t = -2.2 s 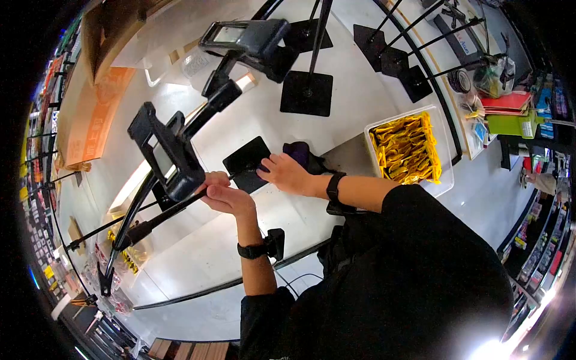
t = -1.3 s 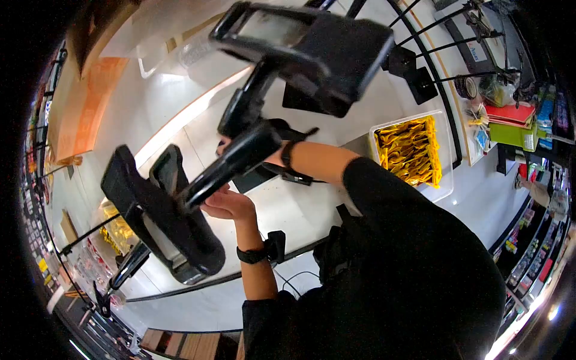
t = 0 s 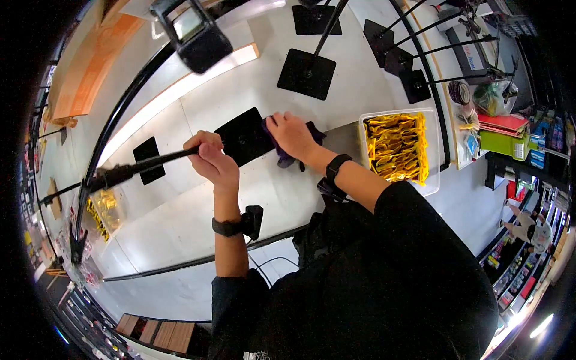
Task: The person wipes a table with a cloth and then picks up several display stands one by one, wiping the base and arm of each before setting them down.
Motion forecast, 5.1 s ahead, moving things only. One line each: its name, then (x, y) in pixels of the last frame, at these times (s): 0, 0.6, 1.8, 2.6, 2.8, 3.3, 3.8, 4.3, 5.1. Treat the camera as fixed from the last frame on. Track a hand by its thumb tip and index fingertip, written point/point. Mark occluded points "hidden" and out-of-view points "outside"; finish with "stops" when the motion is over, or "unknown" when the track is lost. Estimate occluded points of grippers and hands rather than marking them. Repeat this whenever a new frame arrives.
purple and gray cloth: (292, 148) (296, 137) (349, 141) (326, 183) (414, 120) (325, 194) (455, 144) (484, 148) (397, 145)
black display stand with clips: (176, 156) (109, 149) (105, 161) stops
black display stand with clips: (328, 31) (328, 31) (289, 43) (243, 75) (253, 103) (250, 95) (266, 95) (257, 168) (269, 163)
left hand: (194, 143)/(202, 134) (99, 142)/(114, 140) (295, 64)/(298, 73) (263, 103)/(262, 97) (273, 106)/(274, 121) (273, 108)/(273, 122) (278, 103)/(278, 120) (256, 120)/(230, 71) (216, 88)/(235, 63)
right hand: (281, 128)/(277, 119) (294, 121)/(290, 109) (356, 122)/(361, 108) (334, 47)/outside (426, 15)/outside (303, 86)/(294, 31) (461, 75)/(480, 44) (547, 83)/(510, 54) (479, 66)/(431, 49)

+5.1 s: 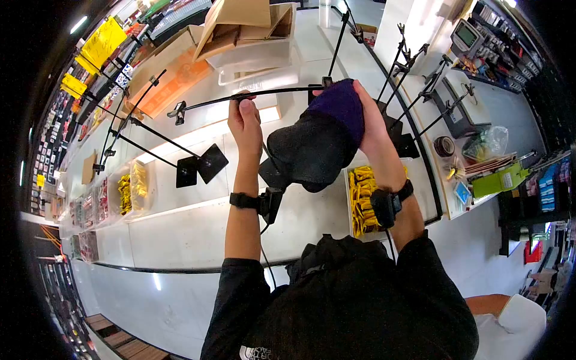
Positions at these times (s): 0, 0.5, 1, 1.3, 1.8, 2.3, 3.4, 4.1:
purple and gray cloth: (322, 133) (371, 100) (338, 161) (387, 118) (265, 168) (258, 152) (302, 110) (306, 109)
black display stand with clips: (258, 139) (256, 137) (249, 131) (247, 135) (251, 134) (247, 136) (239, 134) (255, 132)
left hand: (243, 95)/(252, 92) (239, 97)/(250, 96) (244, 92)/(251, 91) (241, 99)/(250, 98) (252, 94)/(258, 91) (239, 98)/(257, 97) (233, 97)/(248, 100) (237, 83)/(262, 95)
right hand: (356, 78)/(331, 81) (372, 54)/(374, 54) (370, 101)/(353, 111) (390, 61)/(380, 61) (243, 150)/(222, 144) (254, 88)/(262, 80) (337, 42)/(341, 49) (295, 63)/(287, 70)

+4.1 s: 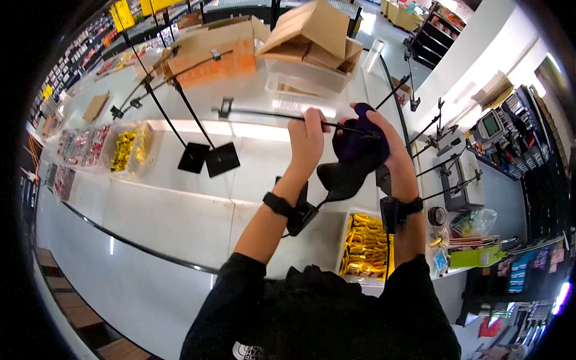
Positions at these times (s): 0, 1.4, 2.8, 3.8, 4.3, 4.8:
purple and gray cloth: (356, 151) (374, 173) (295, 140) (341, 190) (292, 177) (277, 203)
black display stand with clips: (304, 153) (303, 163) (300, 144) (296, 156) (290, 154) (283, 151)
left hand: (310, 101)/(323, 121) (309, 99)/(321, 114) (269, 95)/(286, 125) (289, 102)/(311, 118) (301, 110)/(313, 125) (288, 111)/(306, 128)
right hand: (368, 109)/(353, 109) (411, 156)/(398, 147) (290, 137)/(295, 136) (377, 174)/(362, 171) (306, 152)/(304, 145) (285, 187)/(287, 179)

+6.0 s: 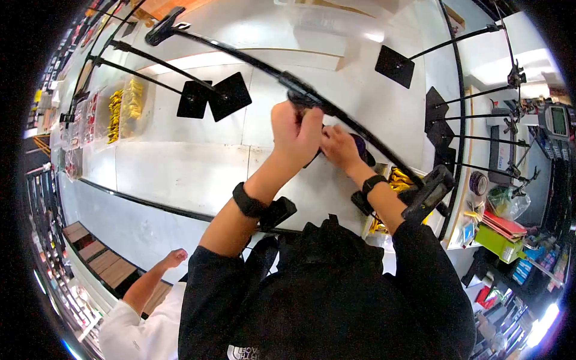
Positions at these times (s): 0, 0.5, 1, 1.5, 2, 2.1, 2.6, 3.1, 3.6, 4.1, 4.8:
purple and gray cloth: (358, 148) (347, 159) (318, 150) (358, 154) (359, 138) (361, 138) (364, 144) (353, 161) (333, 161) (338, 157) (355, 164)
black display stand with clips: (301, 117) (293, 117) (287, 106) (301, 95) (335, 80) (335, 82) (330, 81) (339, 83) (330, 85) (324, 81) (336, 85)
left hand: (317, 98)/(304, 115) (311, 92)/(303, 107) (296, 79)/(305, 92) (304, 61)/(312, 63) (346, 77)/(343, 80) (347, 75)/(342, 79) (344, 77)/(340, 77) (345, 75)/(338, 74) (342, 78)/(336, 75) (342, 77)/(336, 72) (356, 77)/(346, 75)
right hand: (326, 131)/(327, 129) (318, 145)/(318, 143) (321, 136)/(322, 136) (358, 127)/(360, 121) (324, 117)/(323, 117) (324, 121)/(323, 120) (330, 134)/(329, 125) (321, 150)/(318, 142) (301, 141)/(303, 137) (313, 143)/(314, 137) (325, 151)/(325, 145)

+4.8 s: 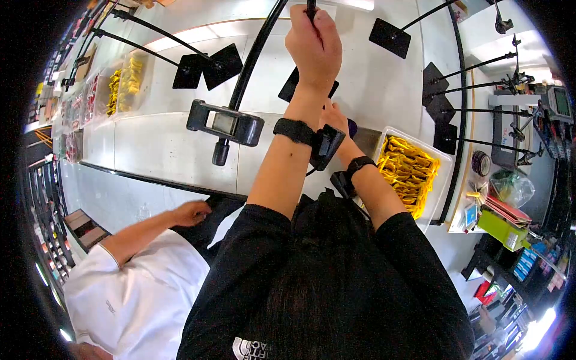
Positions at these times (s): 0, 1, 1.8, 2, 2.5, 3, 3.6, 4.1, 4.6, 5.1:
purple and gray cloth: (349, 128) (346, 100) (358, 103) (348, 102) (344, 108) (346, 122) (335, 121) (329, 116) (348, 115) (354, 118)
black display stand with clips: (311, 22) (311, 23) (319, 29) (316, 25) (312, 25) (318, 31) (315, 29) (310, 32) (320, 32) (293, 17)
left hand: (329, 12)/(321, 15) (324, 14)/(321, 14) (327, 13)/(322, 15) (317, 18)/(325, 22) (327, 28)/(331, 25) (332, 26)/(328, 24) (327, 29)/(318, 25) (320, 28)/(311, 26) (324, 25)/(318, 26) (289, 1)/(282, 0)
right hand: (318, 114)/(318, 109) (299, 157)/(282, 143) (352, 120)/(363, 105) (345, 86)/(364, 70) (350, 92)/(353, 77) (315, 101)/(315, 96) (328, 98)/(326, 96) (298, 106)/(298, 103) (317, 94)/(315, 89) (363, 100)/(361, 91)

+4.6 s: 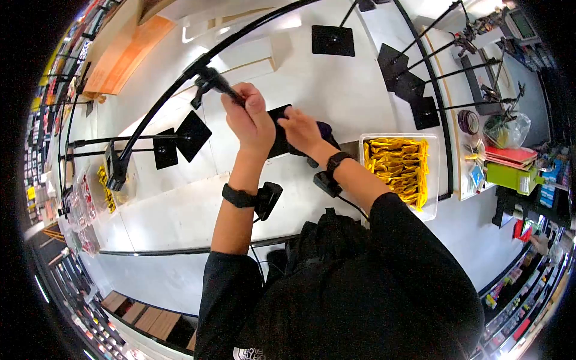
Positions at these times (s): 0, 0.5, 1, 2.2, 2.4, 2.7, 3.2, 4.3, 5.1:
purple and gray cloth: (320, 137) (325, 140) (322, 151) (396, 181) (397, 181) (403, 184) (318, 147) (354, 126) (363, 81)
black display stand with clips: (245, 103) (213, 103) (163, 101) (157, 109) stops
black display stand with clips: (350, 10) (350, 10) (350, 10) outside (324, 3) (268, 106) (256, 163) (255, 183) (266, 158)
left hand: (246, 92)/(244, 90) (203, 85)/(199, 83) (143, 79)/(146, 81) outside outside/(333, 5) (278, 77)/(277, 104) (254, 114)/(246, 104) (271, 121)/(248, 91) (260, 104)/(257, 94)
right hand: (283, 129)/(280, 125) (327, 120)/(321, 112) (327, 139)/(325, 127) (405, 165)/(409, 155) (409, 162)/(413, 151) (423, 165)/(428, 148) (291, 138)/(246, 96) (315, 109)/(303, 85) (366, 59)/(373, 14)

